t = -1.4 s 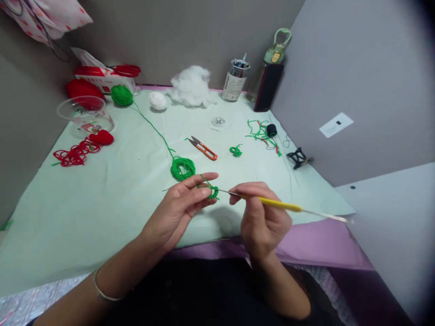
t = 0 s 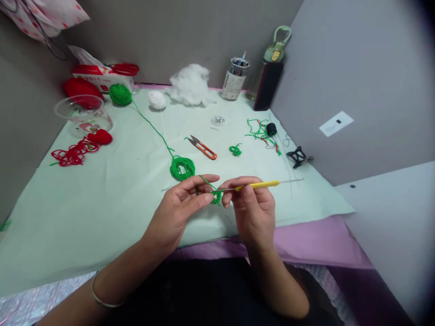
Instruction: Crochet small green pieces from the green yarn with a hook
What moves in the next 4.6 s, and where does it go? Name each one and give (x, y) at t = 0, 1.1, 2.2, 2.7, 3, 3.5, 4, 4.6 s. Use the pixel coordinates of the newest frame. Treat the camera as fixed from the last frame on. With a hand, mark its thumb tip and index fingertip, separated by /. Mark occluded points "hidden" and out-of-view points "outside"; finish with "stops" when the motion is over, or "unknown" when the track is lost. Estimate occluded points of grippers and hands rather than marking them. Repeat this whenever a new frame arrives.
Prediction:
yellow-handled crochet hook: (258, 186) (275, 207) (262, 228) (272, 197) (260, 197) (259, 190) (262, 186) (257, 220)
left hand: (216, 192)/(217, 179) (215, 192)/(216, 180) (213, 193)/(212, 181) (215, 187)/(213, 168) (222, 192)/(219, 170) (220, 192)/(221, 179) (216, 191)/(216, 176) (215, 194)/(216, 183)
right hand: (243, 184)/(232, 185) (245, 201)/(233, 194) (230, 212)/(221, 201) (246, 191)/(237, 187) (230, 191)/(221, 186) (239, 186)/(229, 184) (246, 185)/(233, 184) (233, 205)/(219, 202)

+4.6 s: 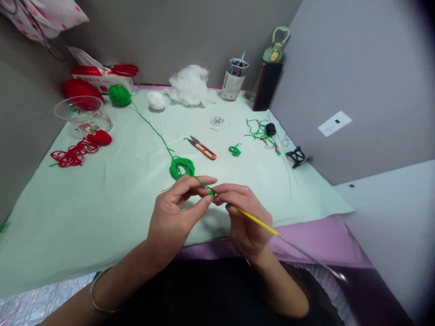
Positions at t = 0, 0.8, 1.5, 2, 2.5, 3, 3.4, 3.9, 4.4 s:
yellow-handled crochet hook: (256, 220) (271, 205) (235, 243) (242, 239) (229, 242) (260, 208) (254, 204) (259, 186) (255, 196)
small green crochet piece: (213, 194) (213, 197) (206, 191) (203, 188) (206, 186) (205, 194) (216, 196) (210, 199) (215, 196)
left hand: (214, 194)/(215, 184) (213, 194)/(213, 180) (205, 190)/(211, 185) (199, 190)/(204, 180) (208, 183)/(205, 172) (209, 189)/(210, 170) (218, 198)/(219, 175) (216, 196)/(219, 173) (221, 196)/(219, 173)
right hand: (232, 206)/(218, 202) (243, 198)/(231, 195) (216, 210)/(204, 200) (214, 209)/(208, 200) (211, 208)/(204, 197) (232, 198)/(221, 192) (227, 194)/(218, 192) (243, 184)/(232, 185) (230, 191)/(222, 185)

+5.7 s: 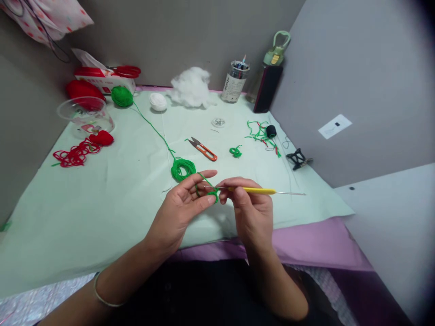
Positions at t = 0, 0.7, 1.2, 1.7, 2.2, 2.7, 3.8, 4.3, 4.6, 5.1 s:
yellow-handled crochet hook: (254, 191) (266, 195) (268, 196) (269, 201) (265, 208) (261, 206) (256, 193) (265, 194) (257, 189) (267, 194)
small green crochet piece: (214, 195) (210, 196) (210, 196) (211, 197) (210, 196) (213, 197) (215, 196) (206, 197) (215, 196) (212, 198)
left hand: (219, 193)/(216, 172) (217, 188)/(214, 172) (216, 190)/(213, 167) (214, 196)/(207, 161) (215, 192)/(203, 160) (218, 190)/(213, 170) (222, 194)/(216, 168) (215, 186)/(215, 171) (221, 196)/(217, 174) (214, 191)/(216, 176)
right hand: (234, 187)/(226, 184) (246, 189)/(236, 188) (245, 189)/(234, 189) (243, 193)/(232, 193) (235, 198)/(225, 194) (233, 196)/(225, 192) (234, 188)/(223, 186) (236, 191)/(229, 187) (234, 186)/(228, 184) (241, 192)/(230, 191)

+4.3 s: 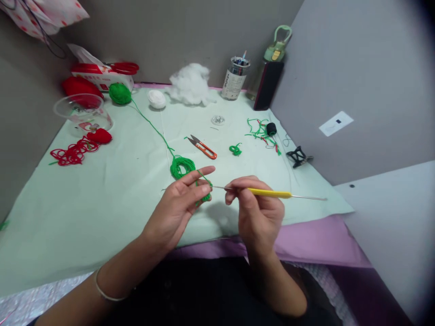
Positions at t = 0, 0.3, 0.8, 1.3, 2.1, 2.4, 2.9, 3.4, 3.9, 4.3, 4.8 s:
yellow-handled crochet hook: (266, 193) (259, 188) (269, 193) (244, 243) (254, 216) (256, 198) (263, 188) (264, 223) (266, 198) (243, 226) (258, 193)
small green crochet piece: (206, 196) (216, 195) (213, 197) (212, 192) (214, 202) (219, 197) (214, 199) (214, 197) (214, 197) (208, 192) (217, 194)
left hand: (216, 185)/(216, 169) (221, 195)/(218, 173) (214, 190)/(216, 175) (219, 191)/(214, 174) (218, 189)/(220, 174) (222, 194)/(221, 178) (213, 192)/(218, 179) (216, 194)/(212, 169) (217, 191)/(215, 171) (219, 191)/(218, 172) (219, 191)/(219, 177)
right hand: (237, 190)/(230, 186) (235, 185)/(229, 183) (243, 191)/(231, 191) (218, 209)/(207, 200) (227, 199)/(219, 192) (234, 191)/(226, 188) (244, 189)/(232, 190) (232, 209)/(219, 202) (238, 192)/(228, 190) (225, 201)/(216, 194) (233, 189)/(224, 186)

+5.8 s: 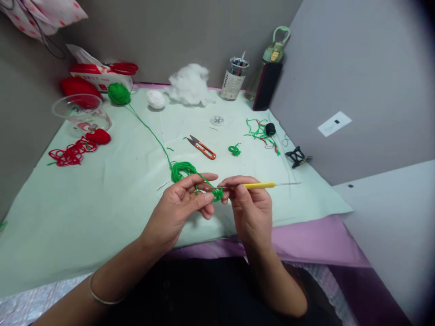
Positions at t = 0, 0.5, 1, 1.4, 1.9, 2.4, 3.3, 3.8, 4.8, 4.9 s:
yellow-handled crochet hook: (256, 186) (269, 195) (264, 209) (240, 220) (256, 190) (265, 204) (236, 223) (246, 163) (179, 120) (182, 125)
small green crochet piece: (217, 195) (213, 197) (211, 191) (211, 193) (214, 194) (211, 197) (207, 191) (206, 183) (160, 138) (162, 140)
coil of green yarn: (184, 172) (184, 172) (184, 175) (184, 175) (183, 175) (183, 175) (186, 177) (183, 178) (180, 181) (180, 181)
left hand: (218, 191)/(218, 177) (213, 192)/(215, 178) (216, 189)/(216, 175) (220, 191)/(217, 172) (217, 193)/(215, 174) (213, 192)/(214, 177) (216, 189)/(217, 173) (213, 169)/(207, 171) (158, 123)/(160, 134) (161, 127)/(161, 134)
right hand: (236, 183)/(226, 183) (242, 194)/(230, 190) (233, 197)/(221, 191) (221, 198)/(211, 190) (232, 187)/(224, 185) (236, 198)/(223, 193) (221, 199)/(213, 190) (218, 162)/(208, 163) (159, 139)/(162, 140) (159, 141)/(165, 146)

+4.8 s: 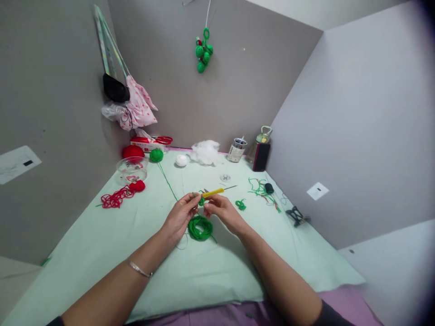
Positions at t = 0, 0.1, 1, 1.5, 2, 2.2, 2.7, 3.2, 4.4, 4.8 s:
yellow-handled crochet hook: (213, 193) (213, 194) (215, 198) (205, 221) (200, 225) (198, 227) (194, 231) (188, 238) stops
small green crochet piece: (201, 202) (201, 202) (205, 200) (207, 206) (208, 206) (209, 206) (210, 207) (206, 209) stops
right hand: (203, 203)/(200, 202) (201, 204)/(201, 205) (208, 202)/(210, 207) (210, 203)/(208, 207) (211, 206)/(210, 212) (211, 205)/(211, 210) (213, 197)/(213, 203) (214, 203)/(218, 208) (217, 199)/(221, 203) (213, 200)/(216, 204)

